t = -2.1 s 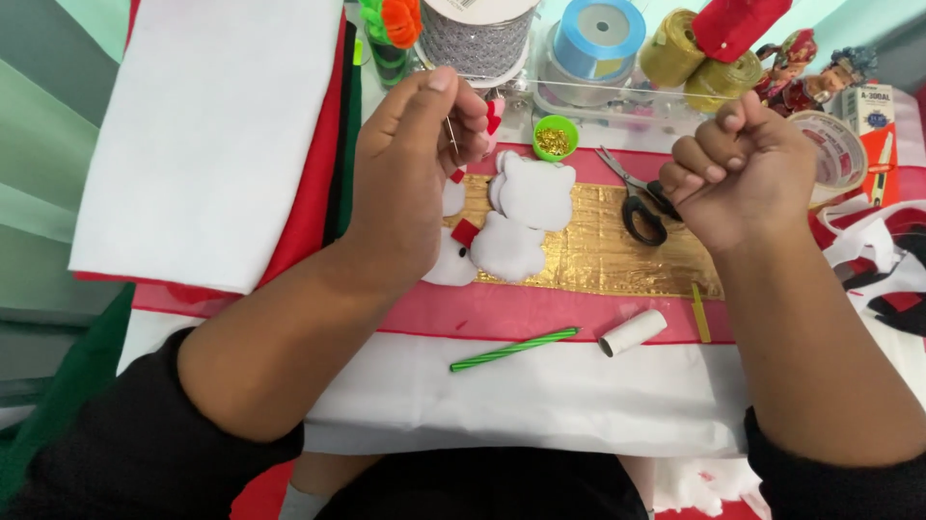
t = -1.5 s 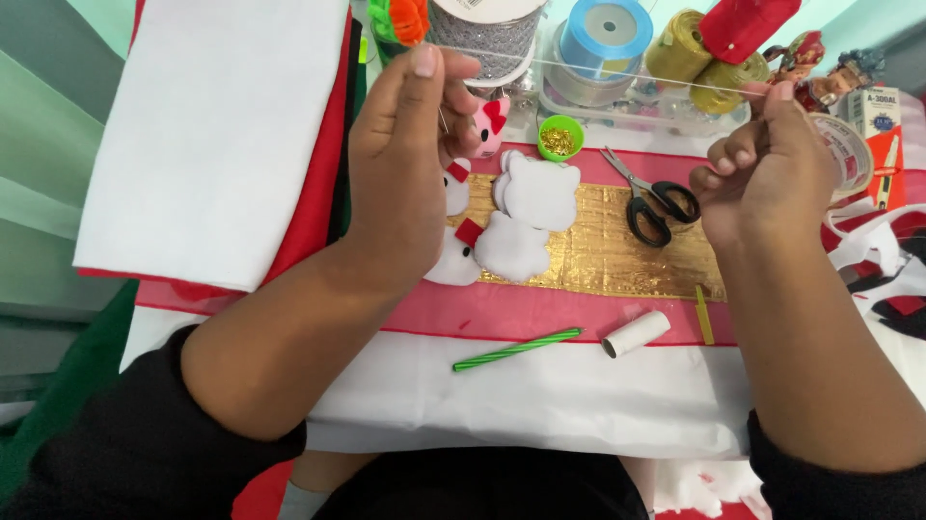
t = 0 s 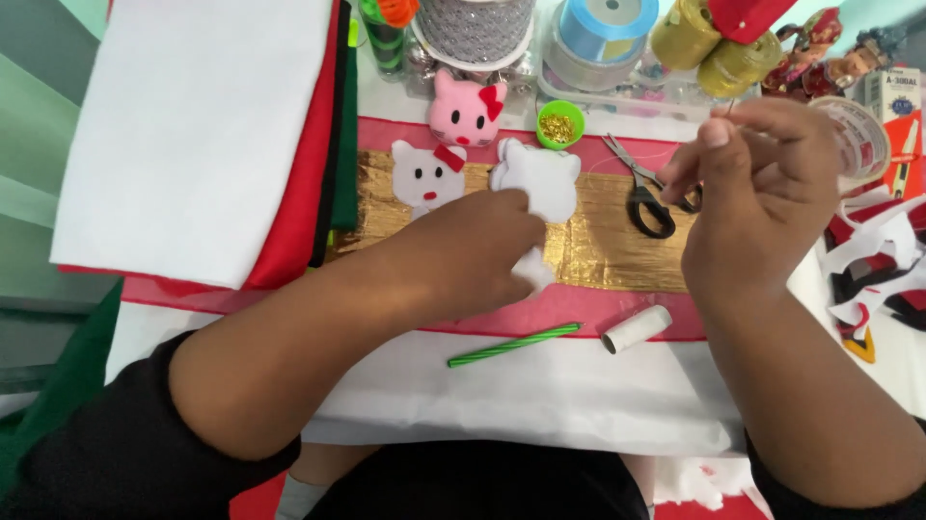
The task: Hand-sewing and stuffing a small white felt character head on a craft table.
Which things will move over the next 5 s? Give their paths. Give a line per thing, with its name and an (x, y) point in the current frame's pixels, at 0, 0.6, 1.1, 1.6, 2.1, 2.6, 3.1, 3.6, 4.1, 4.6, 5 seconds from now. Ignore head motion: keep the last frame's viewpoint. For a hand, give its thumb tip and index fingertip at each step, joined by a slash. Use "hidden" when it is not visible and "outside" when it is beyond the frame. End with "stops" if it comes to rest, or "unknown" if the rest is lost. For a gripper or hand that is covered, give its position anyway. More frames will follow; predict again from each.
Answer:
stuffed white felt cat head: (530, 267) (576, 190) (578, 199) (570, 194) (568, 195) (569, 188) (552, 181) (559, 184) (565, 187) stops
sewing needle with white thread: (731, 108) (685, 201) (651, 270) (655, 252) (653, 224) (650, 195) (647, 165) (593, 192) (587, 201) stops
left hand: (520, 282)/(524, 260) (586, 217)/(593, 164) (579, 213)/(592, 172) (580, 220)/(596, 172) (589, 203)/(592, 179) (586, 203)/(591, 184) (561, 159)/(566, 153) (569, 176)/(573, 168) (578, 183)/(577, 182) stops
right hand: (720, 122)/(729, 127) (609, 219)/(615, 197) (601, 223)/(601, 199) (606, 212)/(596, 195) (611, 207)/(617, 182) (626, 216)/(661, 158) (665, 183)/(664, 200) (608, 212)/(598, 204) (599, 219)/(599, 219) stops

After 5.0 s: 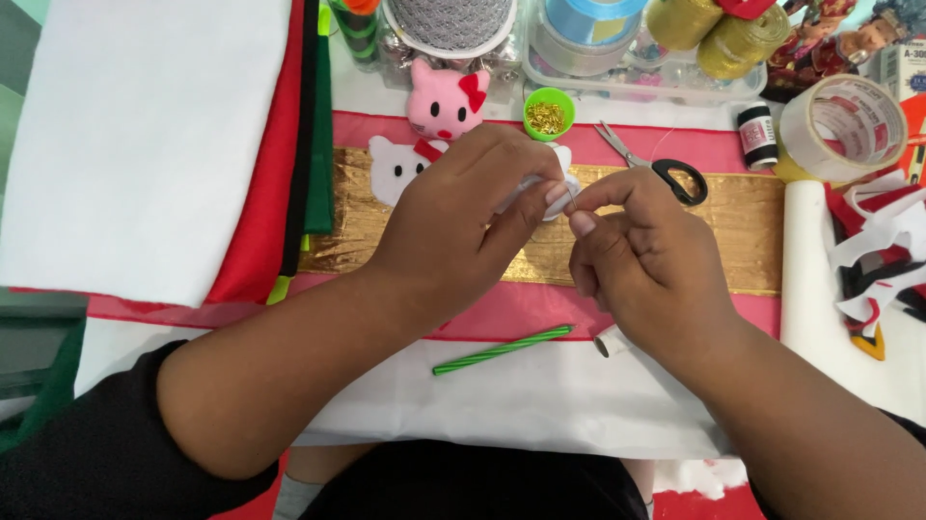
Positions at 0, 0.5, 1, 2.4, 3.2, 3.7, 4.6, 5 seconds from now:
stuffed white felt cat head: (538, 194) (539, 191) (543, 193) (538, 216) (535, 241) (543, 244) (512, 244) (511, 234)
sewing needle with white thread: (570, 199) (573, 197) (573, 199) (597, 198) hidden hidden (864, 48) (749, 125)
left hand: (553, 187)/(555, 185) (550, 187)/(555, 181) (555, 188)/(559, 188) (564, 224)/(571, 208) (555, 215)/(558, 225) (567, 246)/(559, 216) (536, 246)/(564, 203) (540, 240)/(555, 185)
right hand: (582, 220)/(583, 221) (585, 219)/(587, 220) (582, 220)/(587, 221) (611, 187)/(606, 180) (746, 96)/(783, 43) outside/(892, 24) outside (890, 43)/(891, 33)

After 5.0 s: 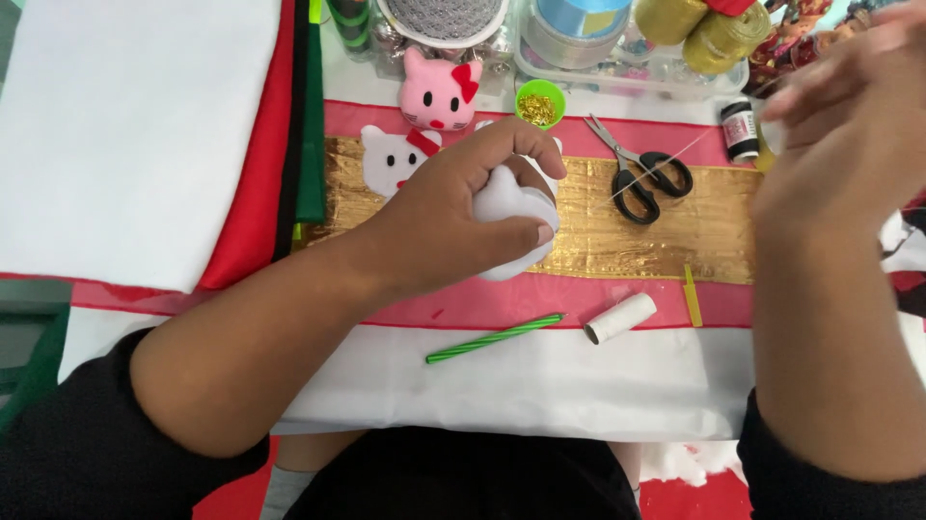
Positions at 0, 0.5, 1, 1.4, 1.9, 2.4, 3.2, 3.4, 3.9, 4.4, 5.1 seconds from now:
stuffed white felt cat head: (514, 224) (506, 248) (507, 251) (508, 253) (509, 255) (511, 256) (516, 255) (515, 251) (518, 249) (537, 176) (550, 189)
sewing needle with white thread: (738, 121) (569, 234) (565, 259) (565, 266) (565, 267) (567, 265) (576, 245) (577, 249) (580, 249) (609, 201) (591, 223)
left hand: (542, 230)/(557, 176) (545, 234)/(552, 227) (548, 234)/(547, 235) (556, 233)/(546, 241) (557, 237)/(545, 243) (557, 237)/(547, 244) (557, 207)/(556, 224) (556, 192)/(554, 215) (564, 229)/(553, 175) (568, 193)/(533, 178) (562, 216)/(564, 177)
right hand: (871, 43)/(872, 34) (607, 234)/(591, 232) (602, 254)/(586, 257) (602, 256)/(590, 260) (608, 255)/(588, 258) (611, 254)/(594, 260) (610, 236)/(603, 243) (616, 246)/(608, 249) (610, 253)/(595, 254) (638, 206)/(634, 198) (601, 245)/(597, 245)

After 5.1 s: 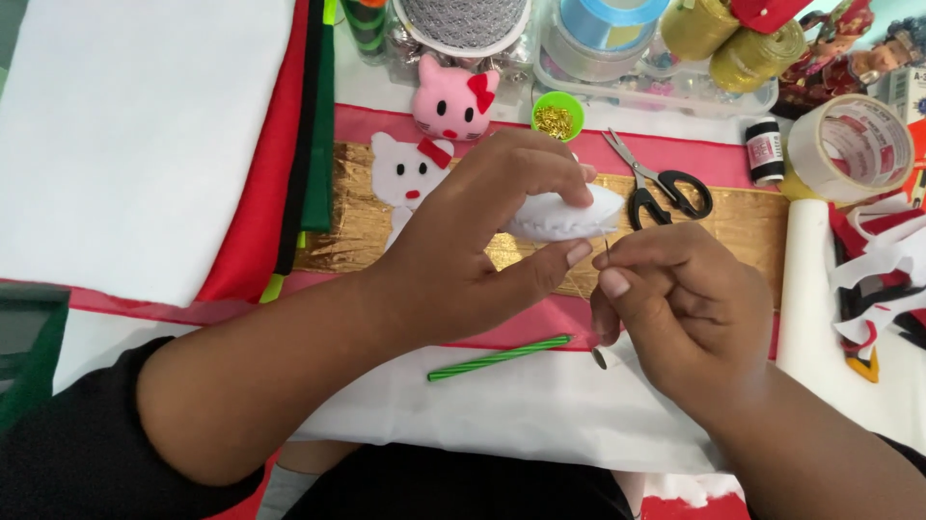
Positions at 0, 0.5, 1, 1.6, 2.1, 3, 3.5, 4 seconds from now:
stuffed white felt cat head: (566, 214) (570, 220) (573, 224) (578, 230) (580, 230) (573, 245) (567, 247) (566, 266)
sewing needle with white thread: (606, 247) (605, 249) (605, 250) (610, 253) (612, 255) (614, 284) (607, 271) hidden
left hand: (577, 243)/(581, 202) (583, 251)/(583, 213) (584, 258)/(588, 219) (588, 265)/(593, 232) (584, 267)/(602, 227) (591, 276)/(600, 245) (588, 278)/(590, 239) (569, 288)/(596, 259)
right hand: (616, 271)/(611, 270) (615, 268)/(608, 268) (614, 271)/(610, 267) (622, 277)/(616, 270) (623, 279)/(617, 272) (676, 238)/(650, 210) (635, 239)/(634, 226) (873, 72)/(861, 70)

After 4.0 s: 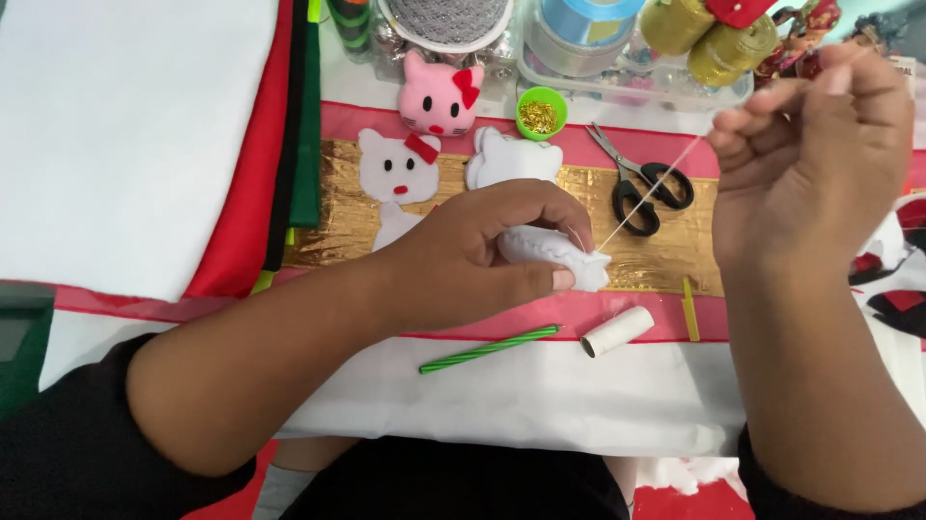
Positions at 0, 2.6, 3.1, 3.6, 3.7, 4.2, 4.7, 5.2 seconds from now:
sewing needle with white thread: hidden hidden (681, 237) (673, 246) (672, 245) (671, 247) (657, 235) (666, 236)
left hand: (557, 277)/(582, 248) (568, 287)/(577, 261) (561, 267)/(573, 265) (564, 276)/(582, 274) (565, 278)/(592, 271) (575, 290)/(598, 271) (566, 279)/(589, 268) (567, 283)/(589, 261)

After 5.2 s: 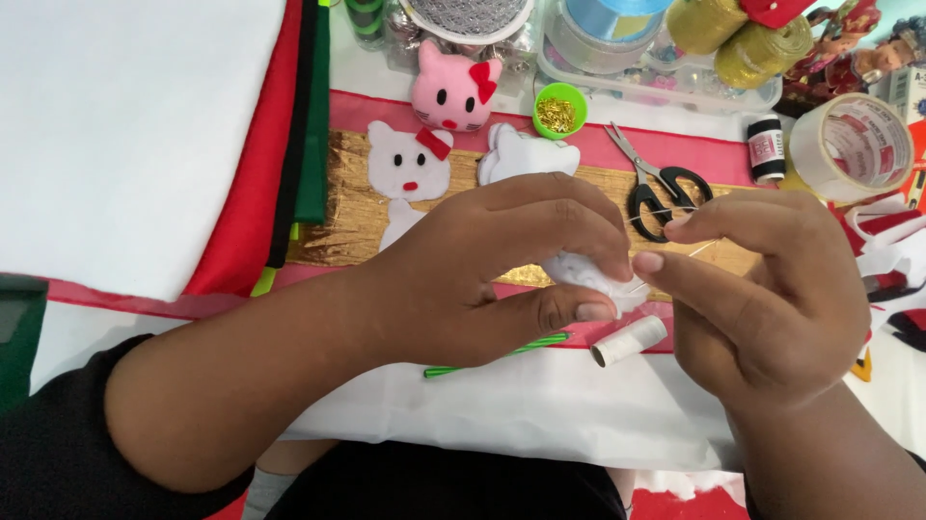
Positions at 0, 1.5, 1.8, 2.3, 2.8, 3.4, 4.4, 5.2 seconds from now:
stuffed white felt cat head: (590, 279) (593, 281) (593, 277) (574, 263) (564, 235) (558, 156) (498, 60) (521, 79)
sewing needle with white thread: (699, 250) (680, 258) (675, 251) (620, 265) (685, 284) (785, 314) (584, 435) (590, 451)
left hand: (601, 303)/(623, 277) (602, 296)/(623, 284) (603, 291)/(617, 280) (602, 262)/(596, 267) (591, 227)/(586, 242) (568, 190)/(571, 151) (510, 93)/(504, 49) (508, 112)/(564, 39)
right hand: (709, 249)/(648, 258) (699, 267)/(633, 269) (682, 257)/(628, 268) (654, 249)/(627, 242) (594, 266)/(594, 251) (706, 317)/(714, 306) (596, 459)/(603, 463) (609, 463)/(615, 475)

